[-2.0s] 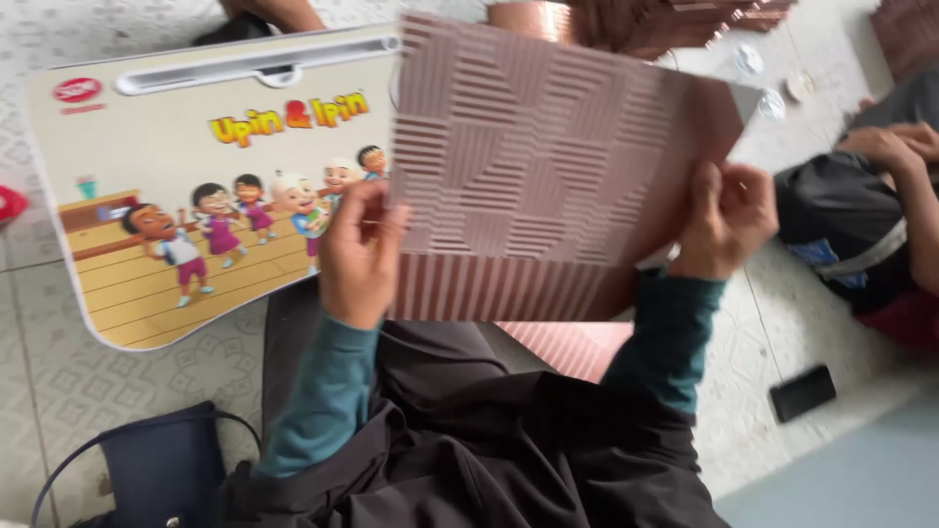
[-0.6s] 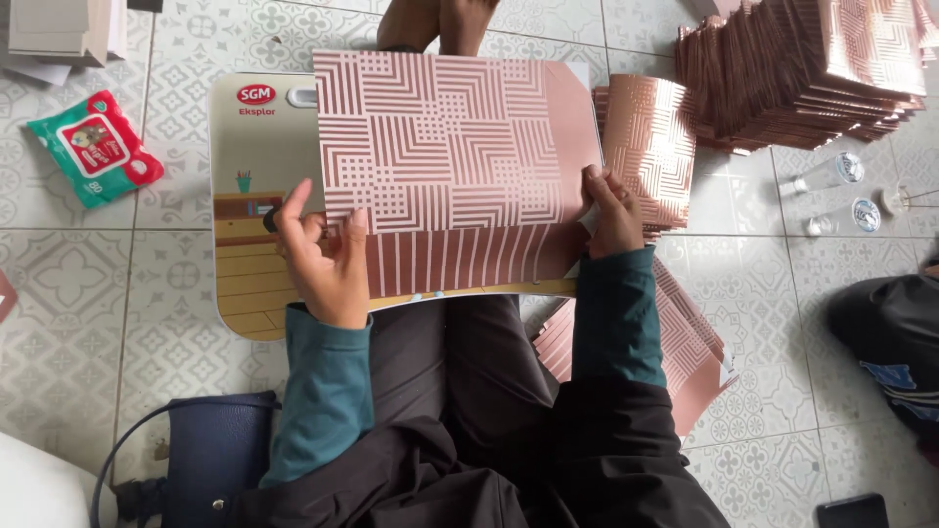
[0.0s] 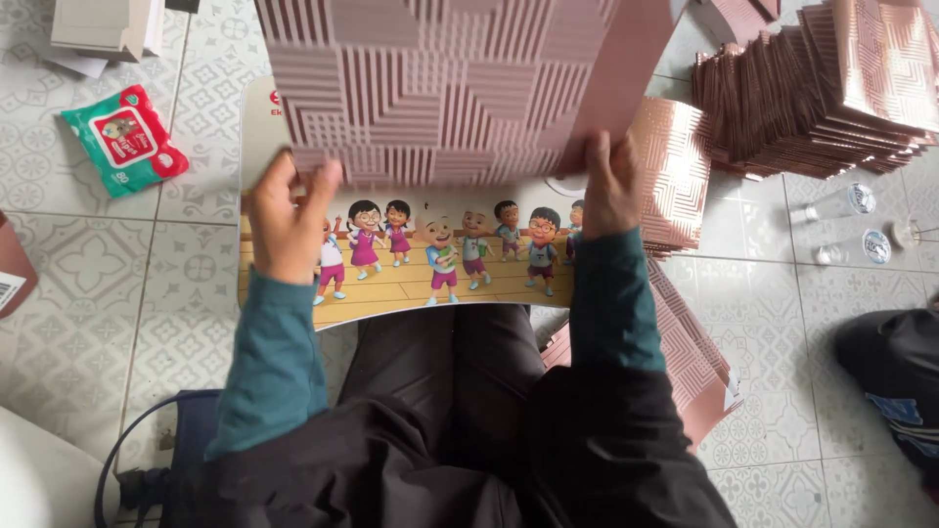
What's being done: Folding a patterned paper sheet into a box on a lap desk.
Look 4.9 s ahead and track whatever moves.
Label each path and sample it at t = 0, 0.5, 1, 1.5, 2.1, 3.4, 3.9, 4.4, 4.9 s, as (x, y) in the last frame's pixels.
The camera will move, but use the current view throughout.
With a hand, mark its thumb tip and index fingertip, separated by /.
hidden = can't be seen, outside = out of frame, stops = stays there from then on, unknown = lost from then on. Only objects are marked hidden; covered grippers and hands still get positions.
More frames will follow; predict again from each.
rose-gold patterned paper sheet: (458, 81) (442, 143) (438, 148) (432, 150) (439, 157) (447, 237) (436, 230) (444, 220) (433, 225)
left hand: (336, 165)/(329, 170) (436, 230)/(427, 184) (432, 235)/(423, 192) (425, 236)/(421, 193) (330, 250)/(330, 197) (486, 291)/(469, 240) (482, 285)/(463, 245) (485, 283)/(462, 248) (475, 284)/(452, 251)
right hand: (604, 134)/(585, 146) (545, 184)/(583, 156) (475, 249)/(467, 231) (429, 258)/(430, 237) (558, 249)/(562, 234) (478, 353)/(472, 336) (439, 194)/(434, 155) (399, 146)/(395, 114) (393, 159)/(381, 116)

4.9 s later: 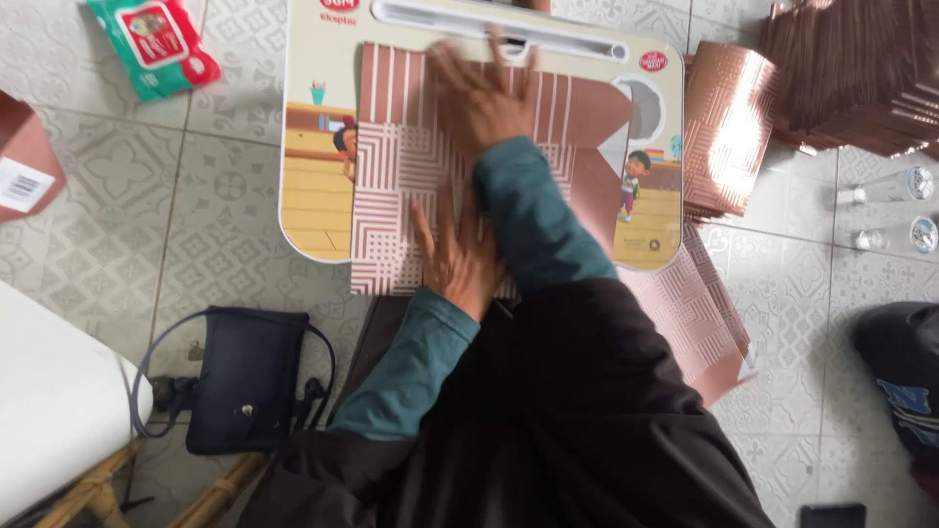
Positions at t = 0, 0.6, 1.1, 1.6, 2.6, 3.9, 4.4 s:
rose-gold patterned paper sheet: (477, 176) (494, 180) (489, 141) (487, 128) (468, 259) (488, 156) (493, 135)
left hand: (513, 246)/(495, 207) (525, 247)/(510, 191) (518, 207)/(503, 148) (450, 276)/(408, 221) (395, 364)/(382, 286) (446, 224)/(415, 199) (458, 190)/(420, 135)
right hand: (441, 96)/(437, 43) (586, 88)/(594, 82) (586, 33)/(598, 38) (592, 11)/(606, 12) (444, 388)/(425, 339) (564, 140)/(583, 148) (548, 100)/(541, 52)

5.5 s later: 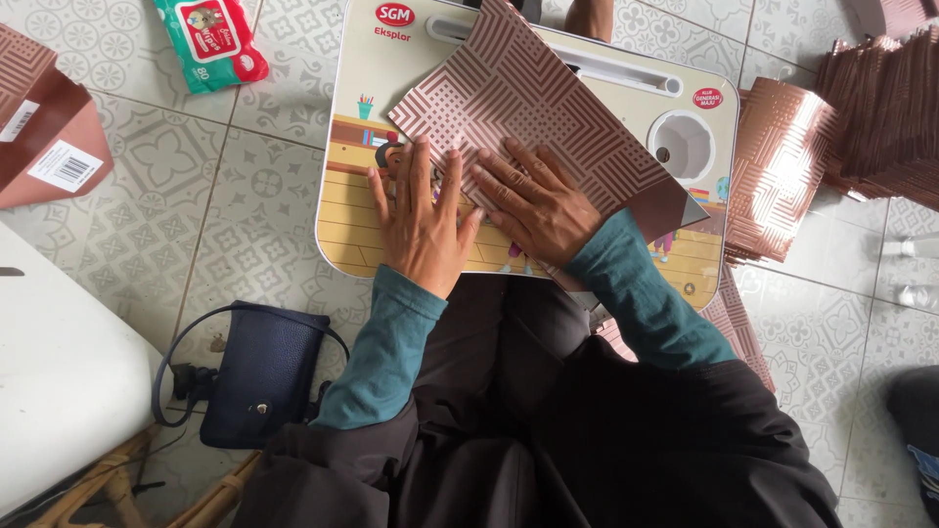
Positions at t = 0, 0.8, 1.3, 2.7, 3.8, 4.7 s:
rose-gold patterned paper sheet: (540, 147) (544, 143) (538, 138) (537, 169) (526, 206) (512, 195)
left hand: (479, 210)/(456, 156) (468, 192)/(460, 157) (474, 189)/(457, 160) (516, 190)/(452, 146) (566, 236)/(530, 172) (533, 223)/(519, 171)
right hand: (493, 214)/(473, 171) (503, 215)/(479, 171) (500, 216)/(477, 167) (563, 302)/(566, 260) (568, 344)/(560, 303) (526, 158)/(507, 136)

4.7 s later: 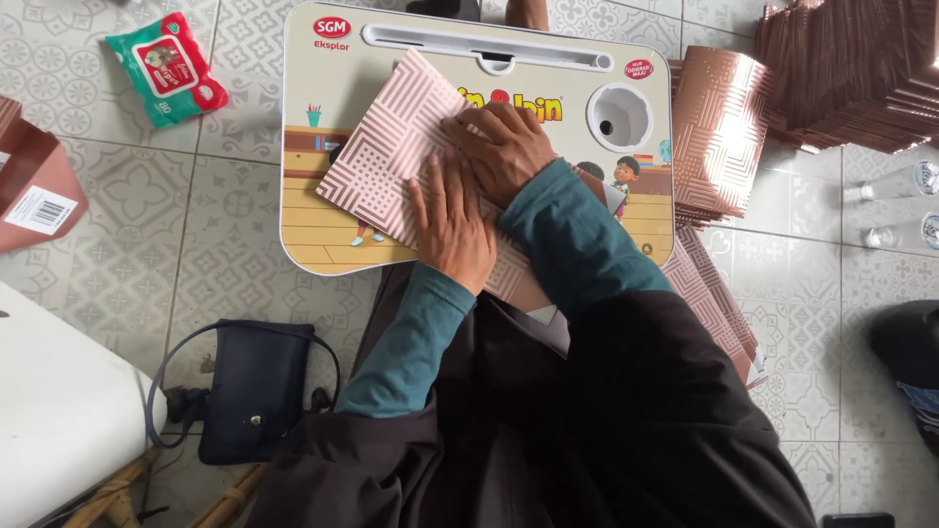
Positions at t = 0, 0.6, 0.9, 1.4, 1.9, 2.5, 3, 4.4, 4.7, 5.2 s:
rose-gold patterned paper sheet: (462, 183) (459, 180) (459, 179) (461, 183) (464, 197) (611, 449) (550, 507) (576, 375) (587, 358) (590, 357)
left hand: (489, 208)/(466, 161) (489, 205)/(462, 170) (490, 208)/(456, 158) (486, 202)/(457, 158) (485, 216)/(465, 168) outside/(646, 504) outside (511, 452)/(529, 423) (535, 437)/(551, 396) (537, 421)/(533, 409)
right hand: (465, 145)/(446, 128) (421, 105)/(394, 68) (484, 165)/(461, 133) (574, 227)/(566, 193) (603, 288)/(614, 279) outside/(726, 494) outside (602, 412)/(586, 383) (555, 479)/(584, 408) (567, 445)/(566, 410)

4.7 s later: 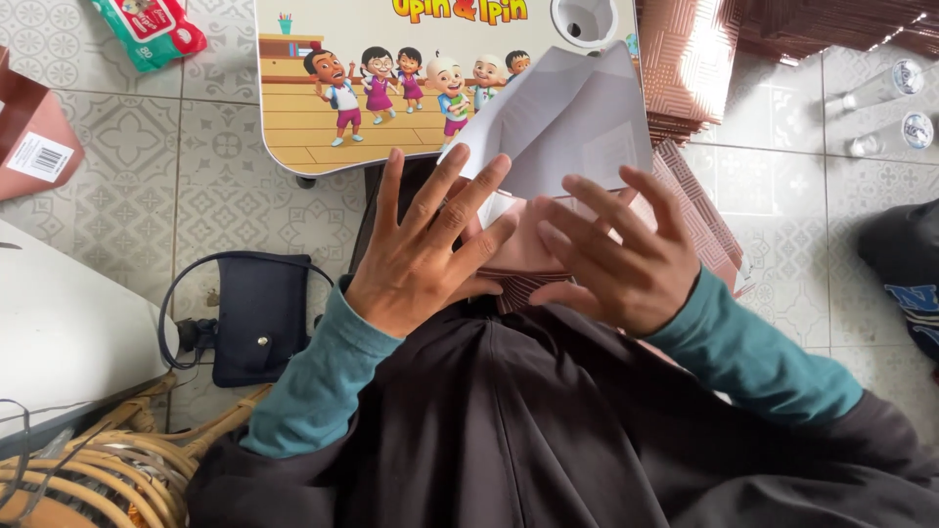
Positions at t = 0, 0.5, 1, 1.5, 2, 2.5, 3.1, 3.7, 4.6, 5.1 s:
rose-gold patterned paper sheet: (546, 183) (549, 183) (552, 185) (548, 178) (557, 183) (539, 191) (528, 189) (514, 191) (526, 290) (528, 292)
left hand: (510, 278)/(516, 220) (508, 254)/(503, 240) (499, 240)/(494, 234) (495, 221)/(504, 233) (522, 237)/(521, 249) (536, 290)/(520, 248) (514, 262)/(512, 261) (495, 276)/(501, 272) (487, 239)/(511, 226) (489, 237)/(511, 222)
right hand: (526, 296)/(548, 229) (536, 271)/(532, 236) (535, 253)/(539, 247) (524, 238)/(524, 238) (548, 261)/(545, 252) (563, 254)/(561, 223) (553, 259)/(563, 248) (563, 267)/(563, 261) (544, 225)/(549, 194) (547, 208)/(555, 209)

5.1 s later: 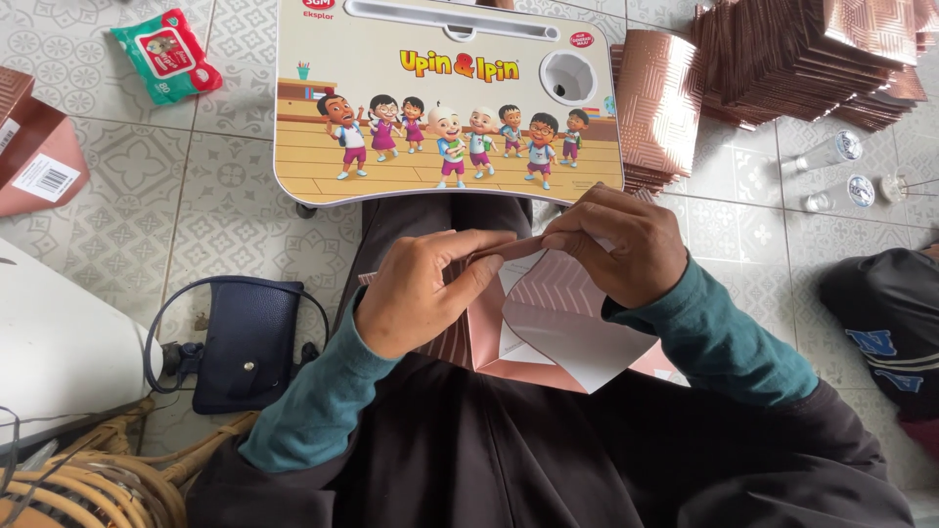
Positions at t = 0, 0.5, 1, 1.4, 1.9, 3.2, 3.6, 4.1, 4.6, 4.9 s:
rose-gold patterned paper sheet: (528, 311) (522, 321) (536, 306) (521, 225) (550, 233) (556, 227) (558, 217) (555, 226) (546, 207) (553, 210)
left hand: (494, 258)/(514, 246) (490, 261)/(506, 261) (477, 230)/(497, 215) (558, 360)/(519, 299) (515, 309)/(498, 318) (528, 293)/(534, 287) (535, 276)/(537, 276) (542, 269)/(540, 280) (552, 296)/(548, 257) (542, 278)/(545, 274)
right hand: (546, 235)/(553, 237) (512, 249)/(512, 251) (575, 231)/(574, 232) (591, 170)/(596, 169) (587, 326)/(537, 322) (567, 305)/(560, 300) (545, 280)/(538, 280) (554, 295)/(550, 282) (580, 280)/(584, 254) (571, 286)/(582, 272)

